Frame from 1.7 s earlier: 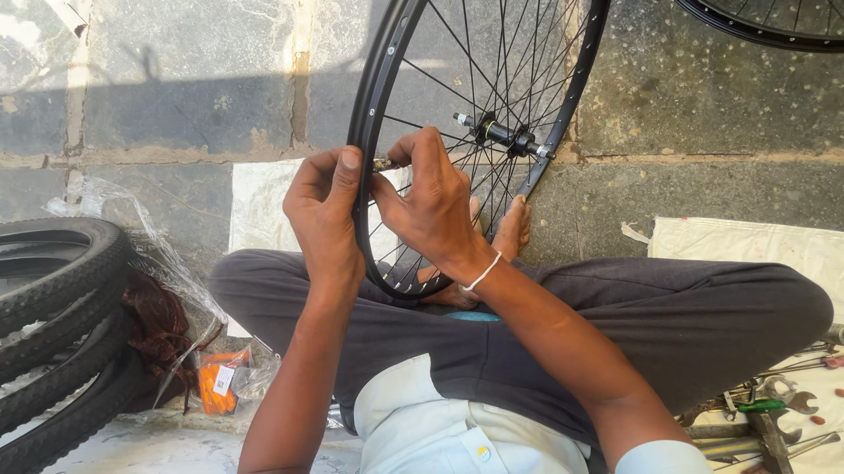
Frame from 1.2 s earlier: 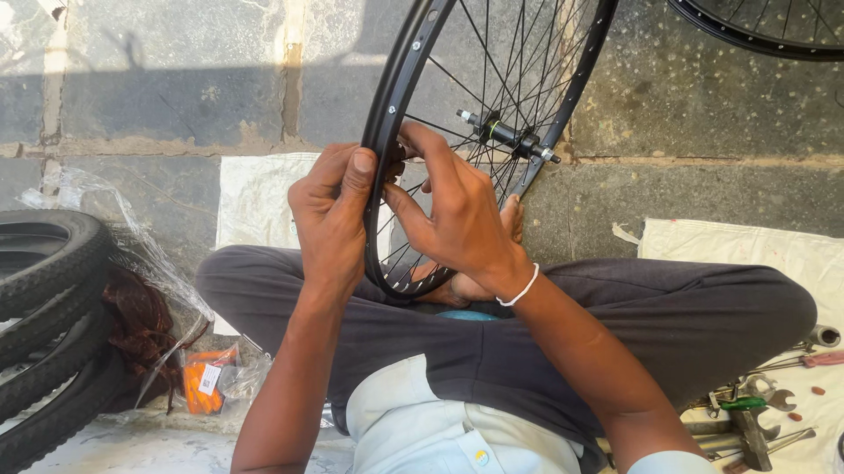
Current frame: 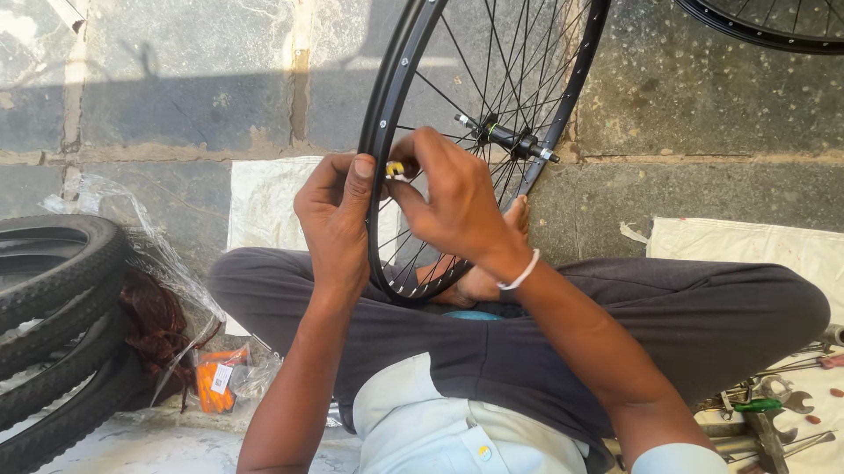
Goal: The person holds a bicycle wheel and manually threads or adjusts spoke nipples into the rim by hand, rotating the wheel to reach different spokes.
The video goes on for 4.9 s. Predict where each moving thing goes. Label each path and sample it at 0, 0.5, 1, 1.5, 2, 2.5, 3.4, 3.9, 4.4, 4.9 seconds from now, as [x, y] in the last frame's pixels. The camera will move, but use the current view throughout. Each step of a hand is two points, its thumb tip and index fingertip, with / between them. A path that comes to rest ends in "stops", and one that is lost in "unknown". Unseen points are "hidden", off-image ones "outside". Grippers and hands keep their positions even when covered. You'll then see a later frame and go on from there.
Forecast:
small round metal spoke wrench: [397, 171] [403, 168] [398, 164] [395, 168] [438, 148] [409, 153] [376, 162] [416, 135] [377, 191] [380, 193]
left hand: [366, 160]/[382, 169] [370, 156]/[385, 163] [363, 154]/[378, 169] [367, 161]/[385, 161] [388, 196]/[384, 150] [362, 158]/[363, 140] [346, 156]/[353, 153] [351, 199]/[340, 169] [342, 190]/[361, 199] [342, 183]/[361, 191]
right hand: [396, 179]/[401, 151] [408, 182]/[409, 161] [388, 197]/[375, 165] [397, 182]/[401, 145] [438, 150]/[457, 127] [400, 170]/[415, 131] [381, 165]/[381, 126] [411, 152]/[421, 134] [391, 233]/[380, 179] [388, 208]/[377, 187]

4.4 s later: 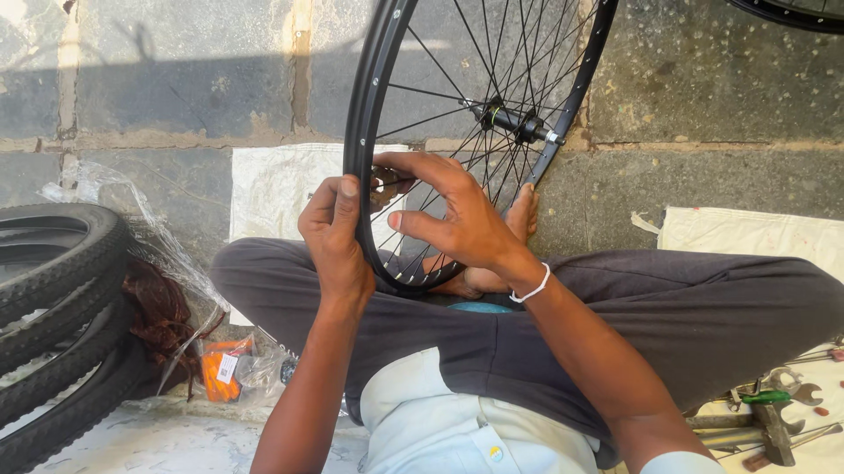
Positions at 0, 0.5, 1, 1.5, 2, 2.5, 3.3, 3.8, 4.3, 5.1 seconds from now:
black spoked bicycle wheel: [508, 120] [509, 121] [519, 121] [519, 121] [519, 120] [520, 119] [522, 123] [522, 131] [524, 127] [527, 120]
small round metal spoke wrench: [384, 182] [388, 184] [407, 189] [430, 180] [381, 179] [390, 173] [399, 181] [450, 168] [414, 173] [399, 159]
left hand: [348, 181]/[368, 190] [348, 173]/[367, 181] [370, 199]/[382, 180] [368, 179]/[364, 141] [349, 172]/[365, 177] [360, 174]/[380, 178] [368, 181]/[381, 179] [402, 177]/[401, 133] [377, 157]/[387, 160] [368, 157]/[389, 155]
right hand: [399, 225]/[388, 169] [396, 200]/[385, 178] [400, 190]/[406, 168] [418, 200]/[440, 171] [384, 191]/[389, 164] [400, 194]/[399, 158] [391, 203]/[403, 176] [445, 188]/[457, 152] [412, 164]/[414, 151] [395, 185]/[414, 145]

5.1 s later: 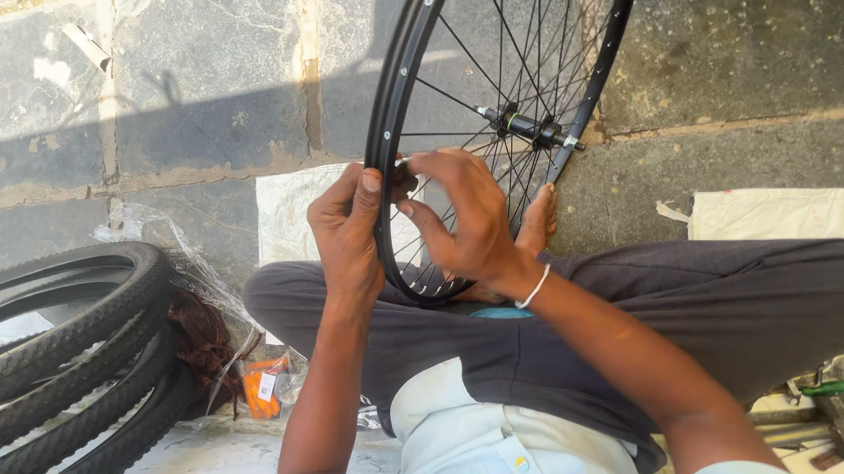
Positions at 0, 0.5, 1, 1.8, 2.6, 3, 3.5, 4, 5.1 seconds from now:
black spoked bicycle wheel: [525, 126] [523, 127] [524, 126] [522, 127] [516, 125] [519, 125] [503, 124] [499, 127] [513, 125]
small round metal spoke wrench: [402, 178] [396, 179] [401, 174] [414, 157] [374, 189] [378, 184] [434, 198] [390, 211] [417, 213]
left hand: [372, 180]/[394, 175] [363, 179]/[385, 174] [356, 172]/[372, 177] [356, 212]/[357, 167] [340, 195]/[354, 188] [346, 193]/[358, 188] [345, 220]/[362, 200] [359, 219]/[376, 222] [384, 245]/[382, 207]
right hand: [401, 203]/[415, 163] [398, 202]/[395, 173] [412, 177]/[418, 155] [407, 169]/[414, 160] [388, 193]/[382, 179] [387, 215]/[377, 175] [429, 214]/[438, 179] [392, 247]/[377, 200] [421, 221]/[418, 202]

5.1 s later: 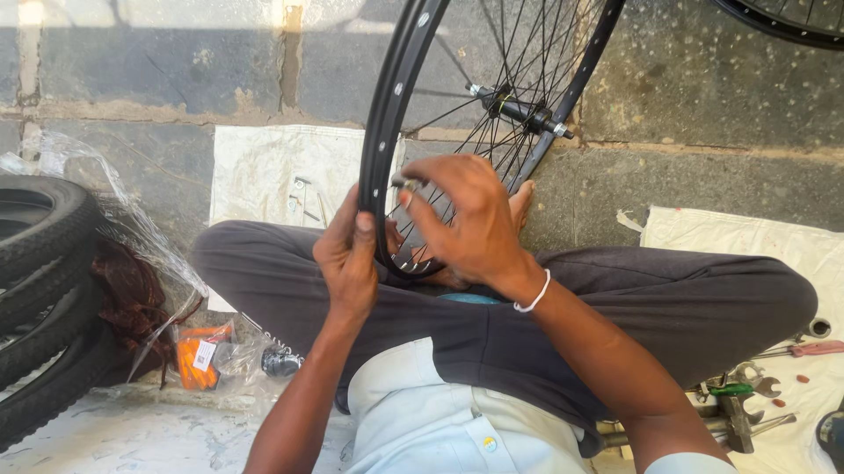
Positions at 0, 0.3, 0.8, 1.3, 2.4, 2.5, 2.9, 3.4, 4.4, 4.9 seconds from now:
small round metal spoke wrench: [407, 184] [415, 151] [371, 141] [378, 136] [377, 148] [376, 141] [381, 151] [414, 112] [393, 133] [398, 133]
left hand: [368, 214]/[367, 175] [351, 133]/[362, 110] [325, 142]/[340, 152] [330, 136]/[354, 139] [344, 148]/[362, 153] [337, 135]/[361, 148] [348, 143]/[354, 163] [362, 167]/[356, 120] [355, 123]/[370, 129] [370, 130]/[393, 125]
right hand: [410, 194]/[410, 173] [401, 178]/[427, 136] [362, 176]/[338, 136] [376, 161]/[382, 125] [375, 175]/[390, 139] [377, 168]/[384, 135] [386, 174]/[384, 149] [418, 125]/[431, 100] [402, 172]/[398, 120] [404, 160]/[417, 147]

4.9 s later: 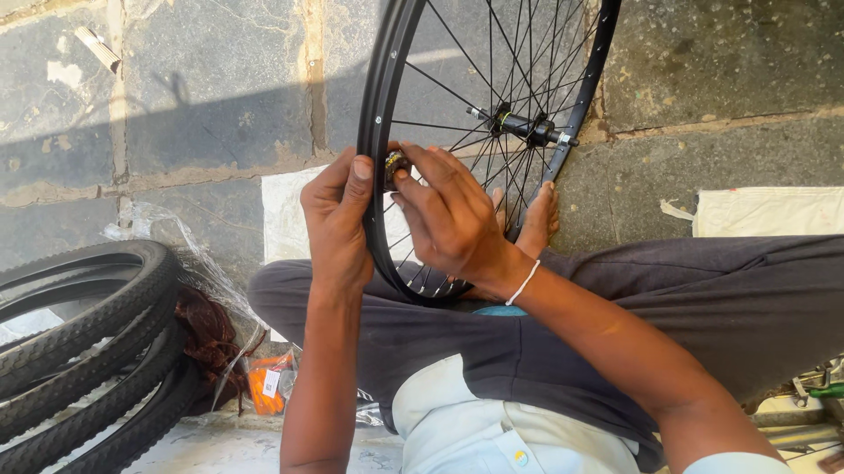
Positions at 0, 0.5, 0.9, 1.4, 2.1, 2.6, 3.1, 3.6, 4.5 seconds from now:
black spoked bicycle wheel: [518, 125] [518, 124] [514, 124] [502, 120] [511, 117] [508, 115] [519, 116] [516, 133] [510, 124]
small round metal spoke wrench: [396, 166] [395, 163] [403, 150] [364, 193] [380, 183] [376, 185] [404, 187] [430, 144] [397, 187]
left hand: [369, 168]/[394, 158] [361, 159]/[386, 154] [338, 196]/[349, 168] [332, 202]/[348, 197] [355, 189]/[380, 172] [342, 178]/[369, 180] [370, 219]/[353, 185] [389, 193]/[399, 157] [363, 183]/[385, 195]
right hand: [407, 189]/[413, 176] [398, 170]/[401, 145] [402, 176]/[413, 157] [391, 227]/[365, 171] [372, 201]/[384, 179] [381, 204]/[379, 165] [397, 185]/[399, 160] [425, 150]/[418, 135] [403, 220]/[384, 176]

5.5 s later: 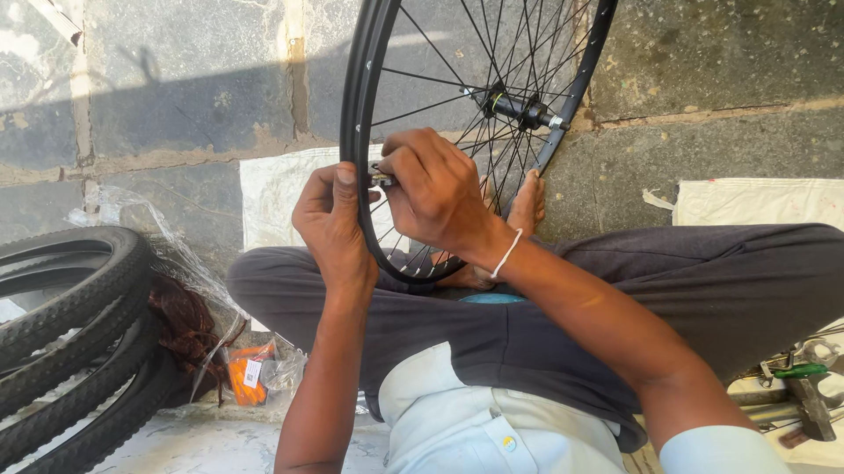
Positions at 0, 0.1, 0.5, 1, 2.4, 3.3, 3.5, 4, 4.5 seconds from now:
small round metal spoke wrench: [381, 178] [378, 171] [387, 167] [410, 148] [367, 165] [439, 143] [394, 154] [385, 156] [383, 158]
left hand: [341, 167]/[359, 173] [345, 167]/[367, 170] [353, 172]/[381, 167] [355, 198]/[354, 161] [330, 173]/[358, 161] [372, 168]/[360, 124] [354, 145]/[373, 152] stops
right hand: [389, 174]/[386, 160] [388, 199]/[396, 178] [388, 202]/[393, 178] [403, 168]/[405, 150] [373, 197]/[384, 186] [444, 160]/[446, 123] [407, 197]/[383, 131] [393, 161]/[391, 147] [394, 152]/[390, 146]

